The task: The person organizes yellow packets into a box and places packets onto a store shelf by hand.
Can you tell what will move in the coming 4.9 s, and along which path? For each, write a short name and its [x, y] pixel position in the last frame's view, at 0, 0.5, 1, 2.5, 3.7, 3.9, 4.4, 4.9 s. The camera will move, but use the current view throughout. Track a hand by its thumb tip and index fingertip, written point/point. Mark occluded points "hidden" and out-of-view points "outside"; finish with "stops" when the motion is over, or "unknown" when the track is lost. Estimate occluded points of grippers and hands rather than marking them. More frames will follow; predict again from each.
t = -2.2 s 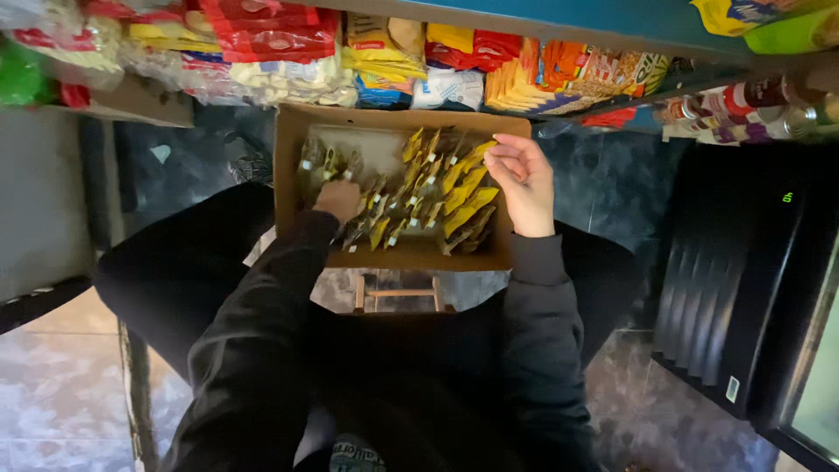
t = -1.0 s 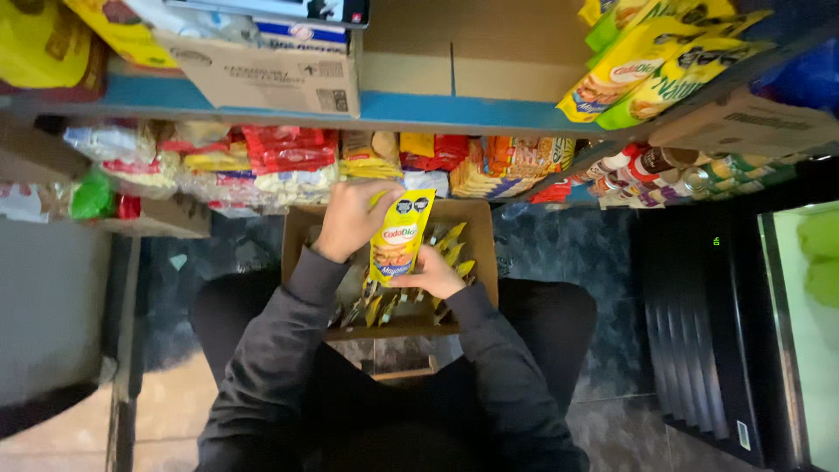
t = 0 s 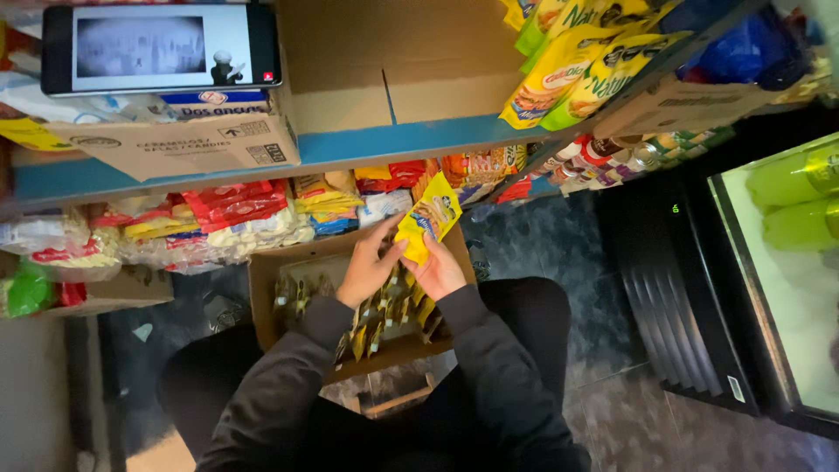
yellow CadaDía mayonnaise pouch: [429, 219] [426, 228] [430, 228] [451, 111] [532, 40] [557, 23] stops
left hand: [406, 241]/[407, 212] [400, 250]/[402, 237] [394, 248]/[396, 238] [442, 153]/[422, 150] [489, 97]/[499, 69] [515, 144]/[502, 57] [521, 120]/[501, 60] [514, 131]/[496, 60]
right hand: [425, 229]/[413, 225] [408, 240]/[409, 235] [402, 243]/[408, 231] [463, 225]/[444, 208] [455, 218]/[435, 209] stops

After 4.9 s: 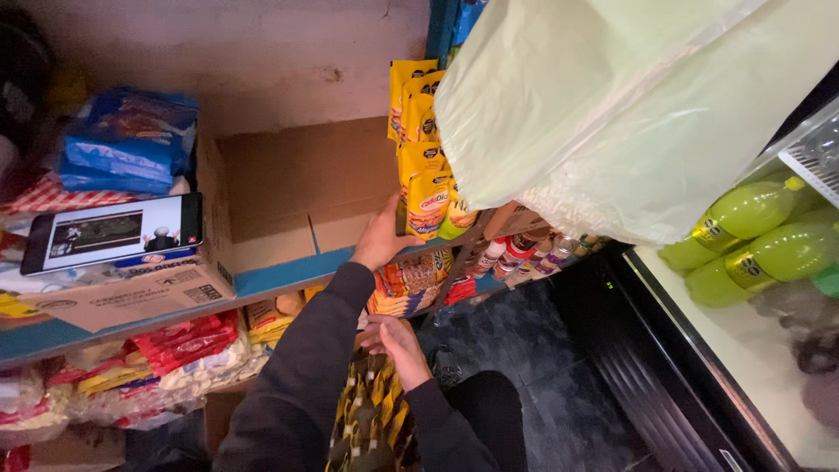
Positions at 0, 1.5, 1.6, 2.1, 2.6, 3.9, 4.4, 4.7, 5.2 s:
yellow CadaDía mayonnaise pouch: hidden hidden hidden hidden hidden hidden [345, 418] [319, 408] [306, 391]
left hand: [425, 241]/[401, 191] [298, 382]/[290, 375] [292, 380]/[287, 373] [288, 386]/[283, 362] [313, 437]/[298, 448] [330, 468]/outside [336, 415]/[324, 427] [311, 366]/[307, 373] [294, 336]/[298, 335]
right hand: [381, 322]/[365, 319] [352, 371]/[361, 357] [351, 372]/[359, 358] [351, 374]/[352, 356] [356, 373]/[357, 351] [364, 371]/[370, 354] [363, 377]/[325, 396] [326, 457]/[316, 409] [311, 442]/[301, 402]

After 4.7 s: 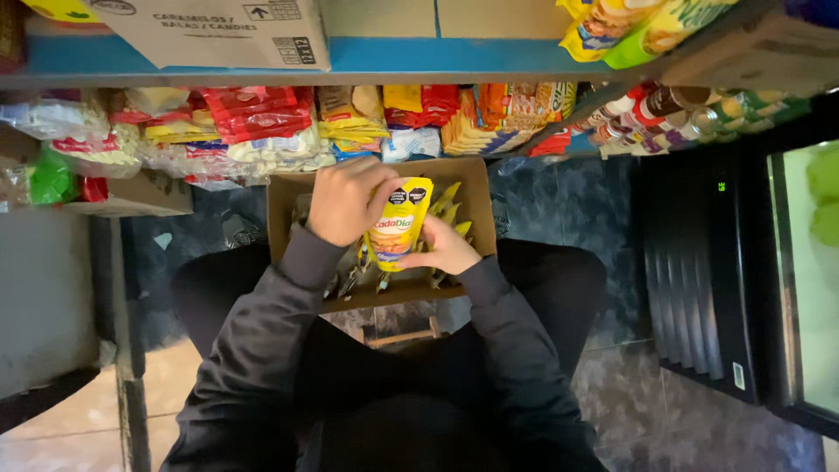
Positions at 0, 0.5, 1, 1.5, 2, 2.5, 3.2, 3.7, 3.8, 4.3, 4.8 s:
yellow CadaDía mayonnaise pouch: [397, 223] [382, 200] [444, 153] [453, 149] [448, 154] [456, 151] [459, 149] [446, 151] [436, 157] [440, 161] outside
left hand: [403, 179]/[395, 185] [384, 140]/[386, 139] [393, 151]/[394, 140] [421, 173]/[417, 154] [414, 177]/[416, 164] [425, 183]/[422, 153] [434, 196]/[425, 149] [432, 204]/[422, 184] [439, 216]/[428, 195] [442, 201]/[432, 165] outside
right hand: [394, 268]/[388, 222] [381, 251]/[374, 210] [419, 179]/[429, 156] [436, 164]/[438, 150] [422, 168]/[434, 149] [428, 165]/[437, 148] [424, 172]/[440, 148] [416, 180]/[432, 151] [413, 193]/[425, 161] [497, 154]/[464, 137] [506, 149]/[463, 139]

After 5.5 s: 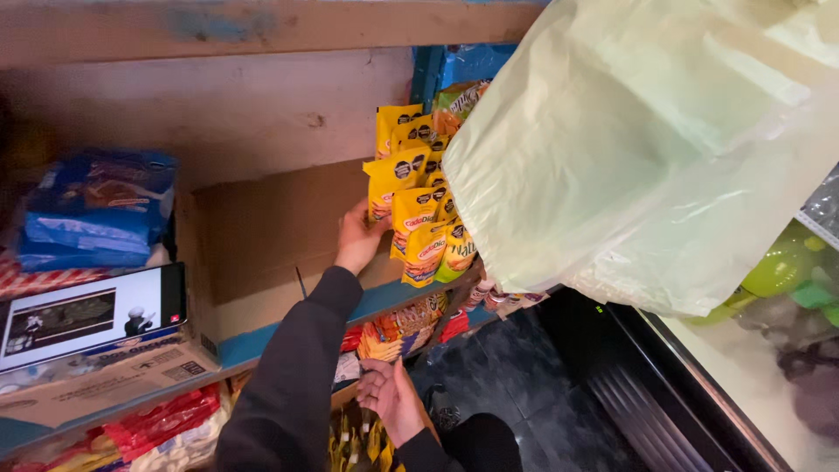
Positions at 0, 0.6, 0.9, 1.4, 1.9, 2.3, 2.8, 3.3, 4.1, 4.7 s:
left hand: [394, 217]/[388, 200] [395, 229]/[396, 211] [387, 237]/[390, 227] [378, 218]/[380, 216] [425, 282]/[382, 210] [424, 282]/[383, 211] [414, 280]/[384, 212] [414, 273]/[388, 215] [396, 287]/[357, 236] [324, 413]/[331, 399]
right hand: [397, 359]/[360, 361] [399, 358]/[362, 364] [396, 360]/[363, 363] [397, 360]/[362, 364] [398, 361]/[362, 364] [396, 362]/[361, 364] [398, 361]/[364, 364] [396, 361]/[363, 363] [407, 359]/[369, 364] [367, 377]/[362, 381]

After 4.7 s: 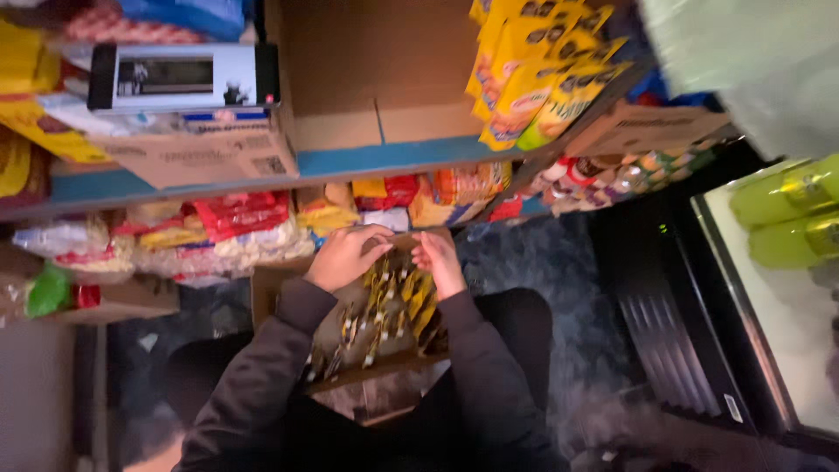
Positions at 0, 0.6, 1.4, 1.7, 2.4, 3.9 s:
left hand: [383, 250]/[391, 239] [351, 281]/[350, 273] [344, 277]/[340, 255] [343, 277]/[337, 261] [340, 277]/[339, 259] [375, 240]/[384, 231]
right hand: [423, 232]/[415, 236] [409, 255]/[411, 251] [378, 296]/[382, 295] [372, 294]/[390, 300] [379, 284]/[390, 286] [367, 266]/[379, 248]

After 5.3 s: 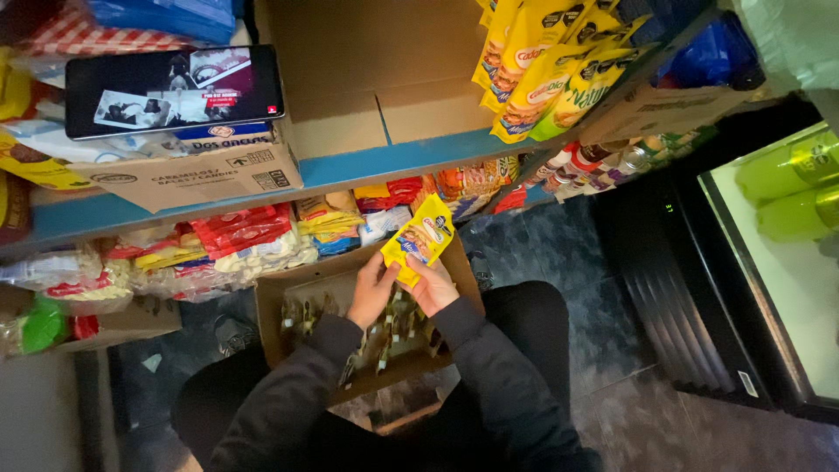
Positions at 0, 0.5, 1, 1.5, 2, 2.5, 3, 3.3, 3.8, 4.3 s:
yellow CadaDía mayonnaise pouch: [419, 240] [417, 239] [415, 240] [414, 240] [420, 239] [430, 235] [410, 243] [401, 252] [424, 140] [436, 2]
left hand: [397, 262]/[398, 248] [396, 261]/[397, 257] [390, 260]/[394, 261] [389, 261]/[391, 250] [395, 262]/[394, 246] [410, 274]/[415, 253] [421, 300]/[408, 280] [420, 301]/[407, 275] [446, 182]/[428, 165] [449, 43]/[440, 24]
right hand: [406, 254]/[411, 244] [401, 254]/[410, 240] [400, 257]/[408, 242] [395, 261]/[407, 241] [397, 261]/[411, 242] [404, 263]/[423, 238] [403, 279]/[410, 245] [404, 278]/[407, 254] [481, 220]/[435, 217] [476, 209]/[431, 209]

